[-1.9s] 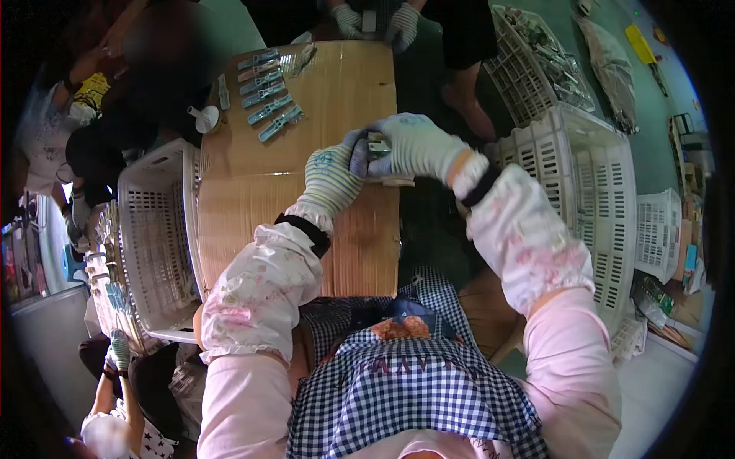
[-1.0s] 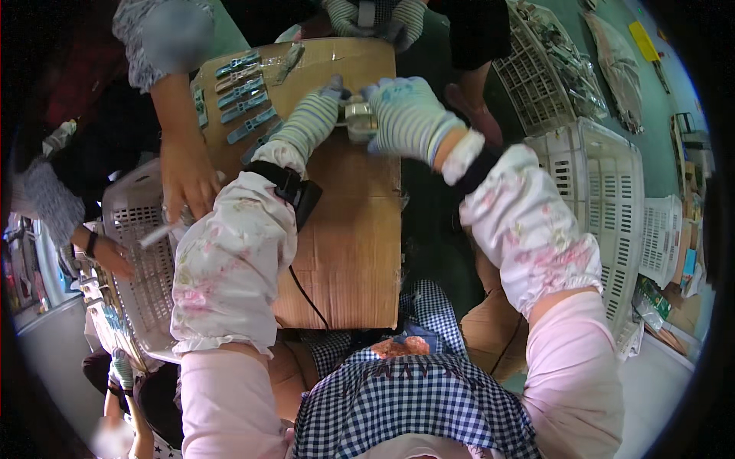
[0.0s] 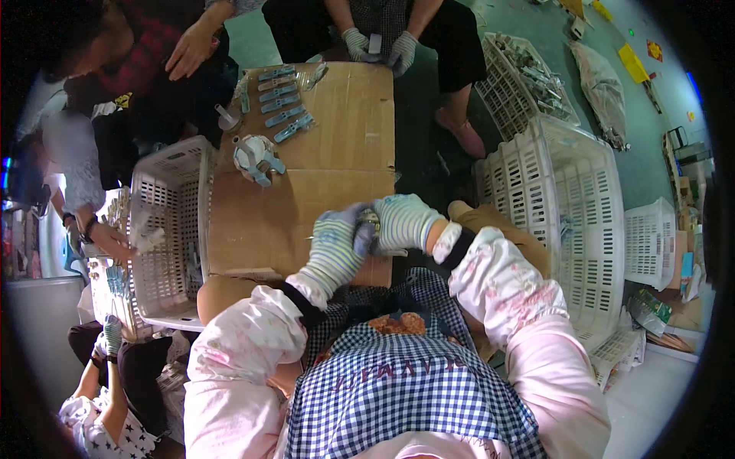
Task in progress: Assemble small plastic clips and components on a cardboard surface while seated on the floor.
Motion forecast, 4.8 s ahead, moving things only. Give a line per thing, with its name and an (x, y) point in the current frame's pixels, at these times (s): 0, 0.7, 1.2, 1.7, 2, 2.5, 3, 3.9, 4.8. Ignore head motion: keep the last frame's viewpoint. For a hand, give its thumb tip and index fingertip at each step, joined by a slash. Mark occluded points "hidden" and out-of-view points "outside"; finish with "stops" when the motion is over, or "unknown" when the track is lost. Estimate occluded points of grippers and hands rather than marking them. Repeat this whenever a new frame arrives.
round metal part with cream and grey clips: (369, 223) (388, 179) (384, 142) (386, 140) (374, 130) (375, 103) (368, 112) (382, 181) (360, 128)
left hand: (368, 222)/(362, 206) (377, 165)/(374, 162) (373, 135)/(367, 131) (377, 130)/(373, 127) (368, 108)/(366, 109) (363, 73)/(361, 85) (355, 114)/(352, 106) (359, 186)/(353, 174) (363, 164)/(358, 158)
right hand: (377, 244)/(384, 221) (392, 203)/(394, 178) (382, 165)/(384, 141) (387, 156)/(391, 131) (378, 152)/(379, 101) (376, 111)/(374, 73) (377, 127)/(375, 97) (376, 156)/(379, 138) (406, 113)/(434, 89)

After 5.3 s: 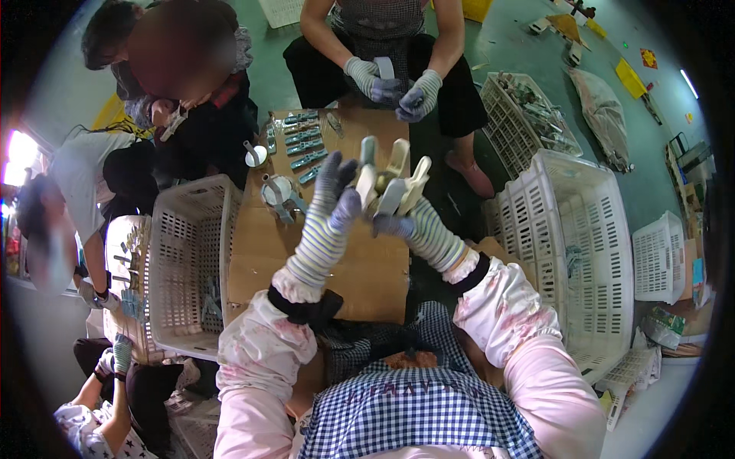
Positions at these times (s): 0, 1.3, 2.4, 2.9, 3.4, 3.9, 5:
round metal part with cream and grey clips: (388, 187) (388, 182) (557, 167) hidden hidden hidden hidden
round metal part with pink and blue clips: (279, 194) (279, 194) (279, 194) (279, 194) (279, 194) (279, 194) (383, 276)
left hand: (352, 194)/(337, 153) (281, 170)/(354, 154) (399, 206)/(387, 185) (367, 149)/(364, 155) (373, 158)/(374, 168) (398, 298)/(401, 299) (397, 287)/(401, 294)
right hand: (374, 220)/(367, 189) (430, 177)/(362, 179) (566, 154)/(552, 156) (578, 219)/(569, 227) (557, 206)/(558, 206) (316, 228)/(326, 168) (396, 283)/(394, 239)

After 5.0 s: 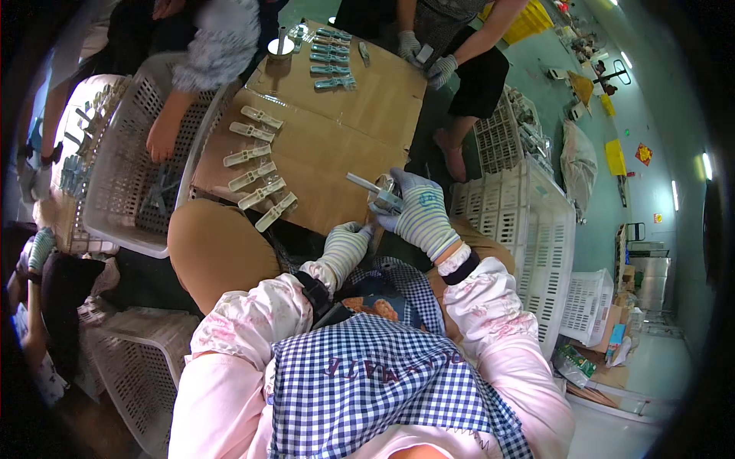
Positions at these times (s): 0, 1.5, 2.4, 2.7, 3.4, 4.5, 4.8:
round metal part with pink and blue clips: (385, 196) (389, 170) (413, 107) (410, 123) (403, 179) (415, 113) (410, 103)
left hand: (370, 224)/(369, 233) (373, 144)/(355, 153) (398, 91)/(385, 97) (393, 118)/(387, 113) (379, 180)/(377, 164) (400, 101)/(392, 100) (398, 91)/(387, 90)
right hand: (382, 213)/(395, 171) (383, 198)/(396, 157) (400, 124)/(413, 97) (399, 142)/(408, 115) (388, 203)/(380, 175) (397, 134)/(410, 109) (405, 119)/(410, 100)

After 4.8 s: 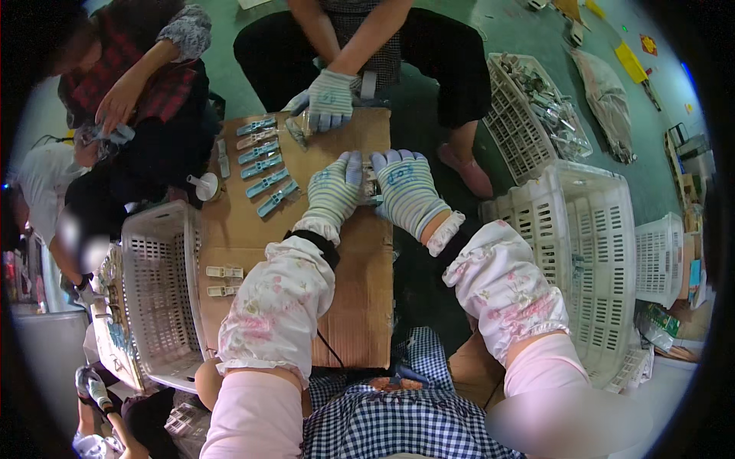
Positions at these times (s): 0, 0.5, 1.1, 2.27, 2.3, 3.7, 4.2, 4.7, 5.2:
round metal part with pink and blue clips: (370, 181) (390, 181) (385, 174) (381, 284) (382, 285) (388, 299) (398, 291) (334, 229) (295, 206)
left hand: (358, 158)/(350, 156) (384, 173)/(371, 157) (380, 188)/(366, 156) (348, 285)/(345, 270) (350, 285)/(346, 270) (359, 296)/(351, 279) (366, 301)/(353, 279) (310, 268)/(298, 256) (303, 276)/(294, 262)
right hand: (383, 187)/(378, 162) (396, 197)/(392, 158) (397, 198)/(396, 158) (382, 228)/(390, 203) (376, 227)/(379, 205) (394, 236)/(390, 213) (395, 223)/(391, 201) (394, 246)/(393, 234) (384, 268)/(385, 255)

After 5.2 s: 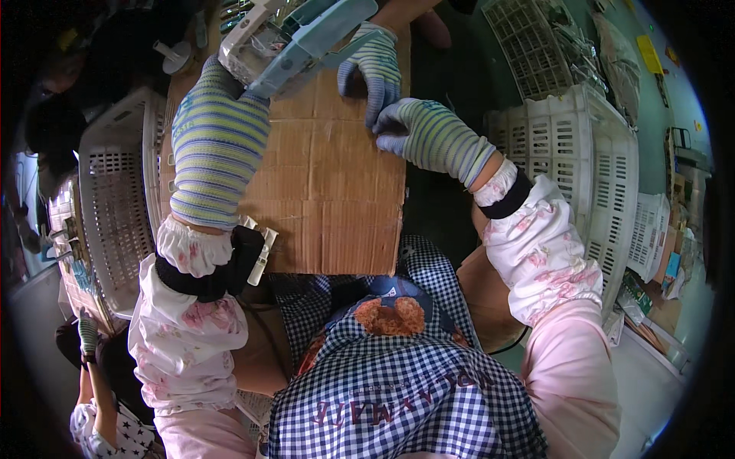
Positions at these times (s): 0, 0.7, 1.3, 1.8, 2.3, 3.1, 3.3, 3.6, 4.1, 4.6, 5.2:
round metal part with pink and blue clips: (287, 40) outside hidden hidden hidden (353, 412) (345, 415) (381, 414) (311, 378) (359, 363) (434, 374)
strip of clear tape: hidden hidden (344, 21) (413, 10) (413, 88) (406, 192) (407, 196) (454, 190) (506, 218) (501, 208) hidden
left hand: (288, 132)/(277, 114) (247, 144)/(234, 116) (188, 180)/(162, 136) (194, 252)/(144, 194) (225, 350)/(155, 331) (314, 374)/(323, 378) (313, 377)/(317, 379) (343, 382)/(348, 381) (370, 381)/(351, 361) (355, 369)/(322, 299) (410, 369)/(438, 342)
right hand: (384, 141)/(384, 128) (372, 119)/(370, 109) (435, 35)/(399, 44) (476, 20)/(393, 70) (484, 59)/(446, 63) (481, 105)/(450, 104) (496, 114)/(458, 110) (534, 110)/(502, 92) (642, 120)/(616, 98) (608, 97)/(581, 76) unknown

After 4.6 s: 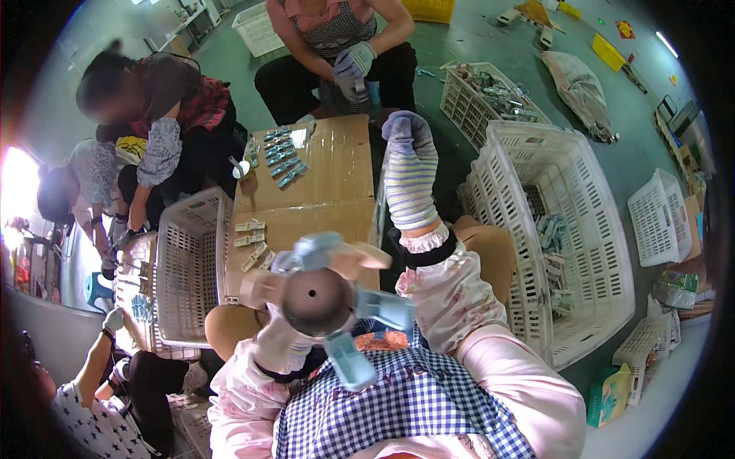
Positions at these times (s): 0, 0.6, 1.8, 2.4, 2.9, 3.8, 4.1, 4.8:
round metal part with pink and blue clips: (318, 303) (373, 320) (372, 328) (382, 325) (372, 287) (360, 269) (364, 280) (358, 258)
strip of clear tape: (380, 201) hidden (372, 261) (374, 246) (371, 216) hidden hidden hidden
left hand: (310, 296)/(298, 256) (358, 321)/(359, 277) (347, 304)/(351, 290) (345, 312)/(346, 299) (336, 287)/(330, 276) (343, 293)/(343, 286) (359, 314)/(365, 306) (356, 294)/(365, 307)
right hand: (398, 119)/(391, 121) (403, 85)/(384, 91) (357, 218)/(374, 219) (373, 181)/(373, 188) (383, 165)/(379, 175) (363, 296)/(346, 292) (380, 312)/(356, 303) (386, 289)/(362, 287)

